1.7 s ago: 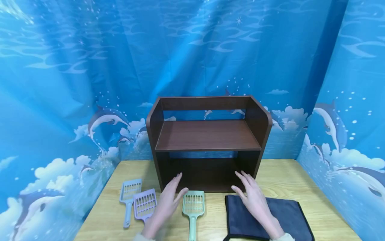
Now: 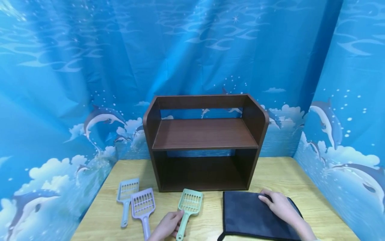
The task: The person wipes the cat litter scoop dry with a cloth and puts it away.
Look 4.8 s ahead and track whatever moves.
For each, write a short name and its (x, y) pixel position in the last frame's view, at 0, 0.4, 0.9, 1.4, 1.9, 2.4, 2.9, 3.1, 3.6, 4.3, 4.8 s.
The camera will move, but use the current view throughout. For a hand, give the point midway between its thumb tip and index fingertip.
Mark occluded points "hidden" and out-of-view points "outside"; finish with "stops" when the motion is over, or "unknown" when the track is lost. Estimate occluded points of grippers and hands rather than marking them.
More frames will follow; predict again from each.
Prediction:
green litter scoop: (188, 208) (187, 205) (187, 204) (186, 198) (190, 188) (197, 185) (201, 184) (201, 183) (204, 184) stops
dark navy cloth: (260, 216) (254, 209) (240, 203) (240, 198) (239, 199) (237, 196) (228, 199) stops
left hand: (185, 219) (182, 215) (180, 213) (176, 205) (180, 195) (187, 193) (195, 192) (197, 191) (199, 193) stops
right hand: (258, 198) (254, 190) (248, 186) (248, 182) (247, 175) (228, 170) (208, 175) (203, 179) (214, 172) (204, 178) (213, 171)

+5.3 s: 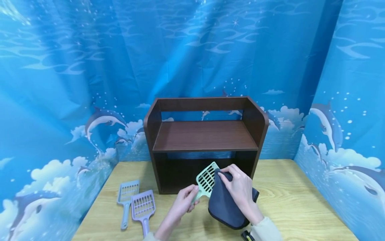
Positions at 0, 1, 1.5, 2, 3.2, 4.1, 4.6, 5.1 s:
green litter scoop: (205, 183) (206, 183) (207, 181) (209, 185) (215, 188) (210, 182) (216, 191) (217, 199)
dark navy cloth: (230, 201) (228, 199) (228, 205) (236, 210) (234, 205) (234, 206) (234, 201) (242, 195)
left hand: (199, 191) (203, 193) (202, 192) (202, 192) (204, 195) (199, 190) (204, 196) (203, 202)
right hand: (219, 173) (211, 175) (205, 186) (216, 187) (232, 176) (233, 179) (231, 174) (228, 176)

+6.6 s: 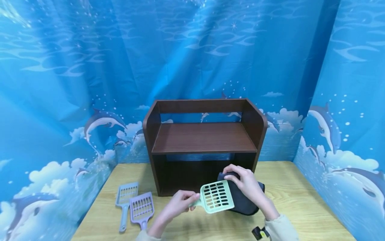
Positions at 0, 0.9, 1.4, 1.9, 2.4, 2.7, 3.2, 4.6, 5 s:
green litter scoop: (212, 198) (204, 181) (203, 178) (205, 180) (203, 184) (200, 183) (191, 171) (175, 132) (174, 132)
dark navy cloth: (241, 195) (225, 197) (218, 212) (217, 213) (224, 200) (227, 197) (226, 200) (222, 200) (220, 202)
left hand: (198, 201) (196, 189) (197, 187) (199, 189) (195, 194) (191, 192) (182, 179) (173, 135) (175, 136)
right hand: (223, 176) (229, 174) (213, 189) (217, 187) (227, 175) (230, 175) (231, 176) (226, 176) (224, 177)

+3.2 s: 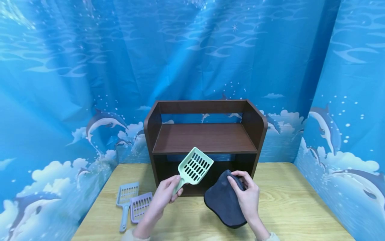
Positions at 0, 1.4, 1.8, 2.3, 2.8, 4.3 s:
green litter scoop: (192, 171) (175, 132) stops
dark navy cloth: (226, 200) (222, 200) (220, 202) (221, 203) (220, 203) (218, 204)
left hand: (182, 179) (174, 135) (176, 137) (175, 138) (169, 136) (131, 211)
right hand: (231, 176) (226, 177) (224, 178) (225, 178) stops

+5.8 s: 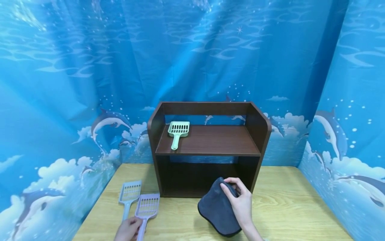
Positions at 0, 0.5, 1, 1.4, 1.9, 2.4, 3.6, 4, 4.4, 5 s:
purple litter scoop: (147, 210) (144, 211) (158, 208) (174, 199) (191, 190) (204, 187) (209, 187) stops
dark navy cloth: (220, 208) (220, 208) (223, 208) (223, 207) (222, 201) (223, 204) (227, 208) (230, 215) (235, 216) (240, 208)
left hand: (142, 223) (137, 223) (149, 216) (165, 205) (183, 195) (198, 195) (205, 196) (203, 196) (203, 196) (200, 196)
right hand: (223, 183) (224, 183) (223, 182) (221, 182) (216, 178) (208, 182) (209, 183) (208, 193) (215, 196) (222, 186)

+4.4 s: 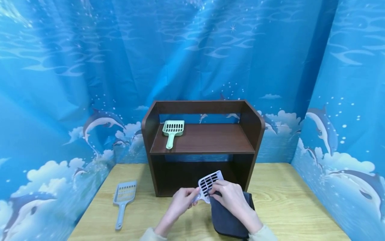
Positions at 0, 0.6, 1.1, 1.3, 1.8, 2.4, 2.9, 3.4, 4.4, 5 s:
purple litter scoop: (208, 187) (205, 187) (204, 190) (203, 188) (206, 189) (202, 184) (204, 182) (212, 190) (212, 188) (212, 199)
dark navy cloth: (230, 214) (236, 205) (233, 202) (234, 203) (240, 204) (239, 206) (230, 205) (232, 199) (232, 201) (238, 195)
left hand: (199, 194) (196, 195) (196, 196) (194, 193) (195, 196) (193, 189) (194, 190) (200, 198) (199, 195) (198, 200)
right hand: (211, 194) (218, 184) (218, 175) (219, 177) (220, 179) (223, 177) (228, 175) (226, 168) (228, 171) (220, 176)

